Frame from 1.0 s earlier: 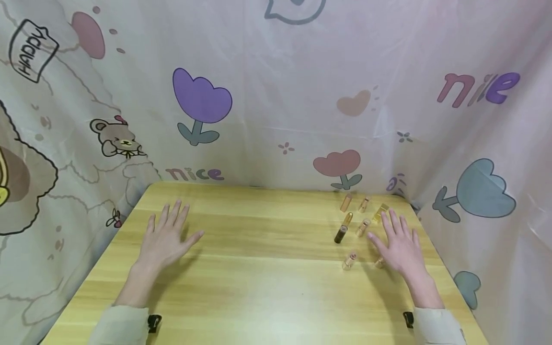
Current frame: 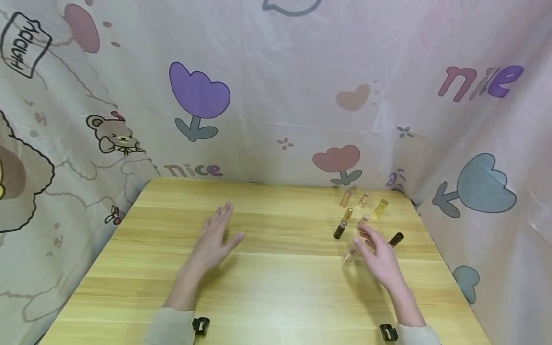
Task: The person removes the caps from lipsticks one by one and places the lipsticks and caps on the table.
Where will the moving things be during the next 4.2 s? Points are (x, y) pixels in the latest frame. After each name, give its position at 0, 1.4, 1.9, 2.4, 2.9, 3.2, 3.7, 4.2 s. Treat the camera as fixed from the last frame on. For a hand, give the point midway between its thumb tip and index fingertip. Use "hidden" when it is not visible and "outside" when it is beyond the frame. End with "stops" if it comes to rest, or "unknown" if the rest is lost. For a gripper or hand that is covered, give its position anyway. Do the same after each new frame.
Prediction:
red lipstick with pale pink and gold base: (347, 260) (308, 248) (287, 237) (275, 226) (271, 224) (272, 222) (272, 219) (256, 203)
clear lipstick cap: (352, 252) (313, 240) (292, 231) (280, 219) (276, 217) (277, 215) (285, 210) (290, 203)
left hand: (230, 221) (264, 227) (278, 228) (272, 230) (266, 228) (268, 226) (268, 224) (253, 207)
right hand: (354, 233) (308, 238) (286, 227) (274, 219) (269, 217) (272, 215) (281, 211) (283, 204)

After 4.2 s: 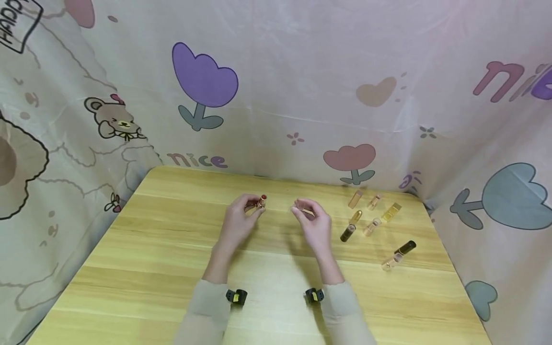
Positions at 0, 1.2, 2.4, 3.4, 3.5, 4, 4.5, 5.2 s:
red lipstick with pale pink and gold base: (260, 202) (278, 181) stops
clear lipstick cap: (297, 204) (296, 183) stops
black lipstick: (345, 237) (345, 237) (345, 237) (345, 237) (345, 237) (343, 237) (337, 230) (334, 224)
black lipstick cap with silver top: (351, 228) (351, 228) (351, 228) hidden hidden (349, 229) (344, 223) (342, 219)
left hand: (258, 206) (274, 184) (274, 181) (307, 204) (310, 207) (329, 218) (335, 224) (330, 225)
right hand: (290, 204) (293, 184) (302, 178) (346, 215) (347, 219) (345, 225) (342, 219) (339, 215)

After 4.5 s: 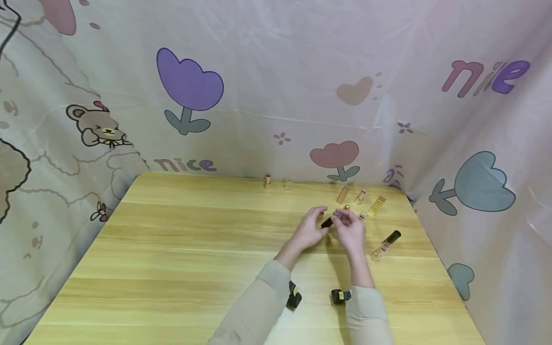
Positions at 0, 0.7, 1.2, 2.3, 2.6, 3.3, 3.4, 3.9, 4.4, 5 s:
black lipstick: (326, 224) (322, 219) (315, 217) (279, 196) (268, 191) stops
black lipstick cap with silver top: (333, 218) (330, 214) (324, 213) (314, 193) (304, 190) (289, 194) stops
left hand: (324, 219) (320, 221) (313, 220) (274, 201) (264, 195) stops
right hand: (331, 215) (328, 211) (324, 209) (312, 189) (300, 186) (284, 190) (283, 191) (282, 195) (297, 189) (334, 192)

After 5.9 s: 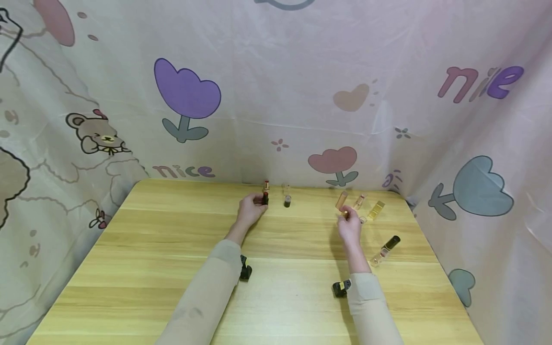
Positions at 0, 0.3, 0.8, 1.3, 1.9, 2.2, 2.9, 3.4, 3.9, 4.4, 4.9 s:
gold bullet-shaped lipstick: hidden hidden hidden (322, 212) (301, 209) (292, 212) (282, 214) (281, 214) (279, 216) (271, 209) (265, 202)
rounded gold lipstick cap: (346, 214) (345, 213) (341, 212) (331, 206) (310, 203) (302, 205) (291, 206) (290, 206) (293, 205) (300, 200) (293, 201)
left hand: (260, 203) (260, 202) (258, 199) (256, 193) (263, 194) (269, 199) (280, 209) (280, 215) (277, 218) (266, 212) (261, 205)
right hand: (339, 213) (338, 212) (333, 209) (323, 204) (302, 202) (293, 204) (284, 206) (283, 207) (288, 204) (293, 201) (287, 203)

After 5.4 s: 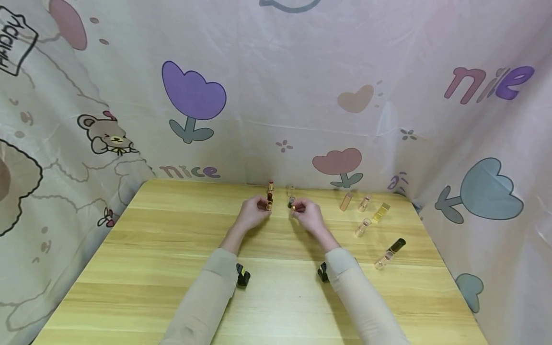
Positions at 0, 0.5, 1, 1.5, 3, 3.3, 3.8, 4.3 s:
slim rose-gold lipstick: (344, 207) (344, 207) (344, 207) (344, 207) (339, 207) (331, 209) (319, 208) (309, 204)
rose-gold lipstick cap: (348, 199) (348, 199) (348, 199) (348, 199) (345, 201) (340, 203) (328, 202) (318, 200)
left hand: (264, 211) (265, 215) (264, 216) (265, 215) (266, 216) (266, 215) (264, 206) (271, 196)
right hand: (287, 211) (287, 215) (288, 215) (315, 200) (336, 202) (334, 201) (327, 199) (316, 198)

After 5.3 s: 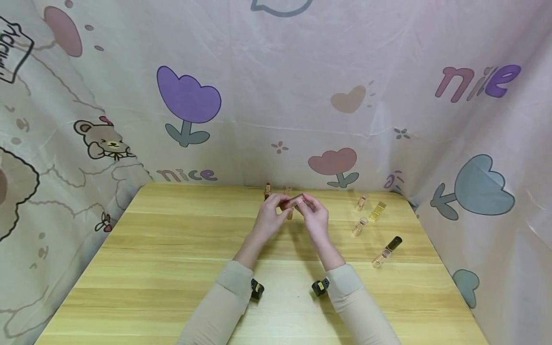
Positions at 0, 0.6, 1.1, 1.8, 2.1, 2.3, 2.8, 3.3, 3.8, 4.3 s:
slim rose-gold lipstick: (285, 205) (284, 206) (282, 207) (279, 204) (273, 205) (271, 210) (266, 222) (265, 226) stops
rose-gold lipstick cap: (297, 199) (297, 200) (296, 202) (303, 200) (299, 205) (295, 211) (292, 223) (291, 229) stops
left hand: (285, 206) (285, 207) (283, 207) (273, 207) (269, 208) (266, 214) (262, 228) (261, 232) stops
right hand: (295, 199) (295, 199) (294, 200) (301, 200) (295, 206) (292, 212) (285, 226) (283, 231) (284, 232) (303, 212)

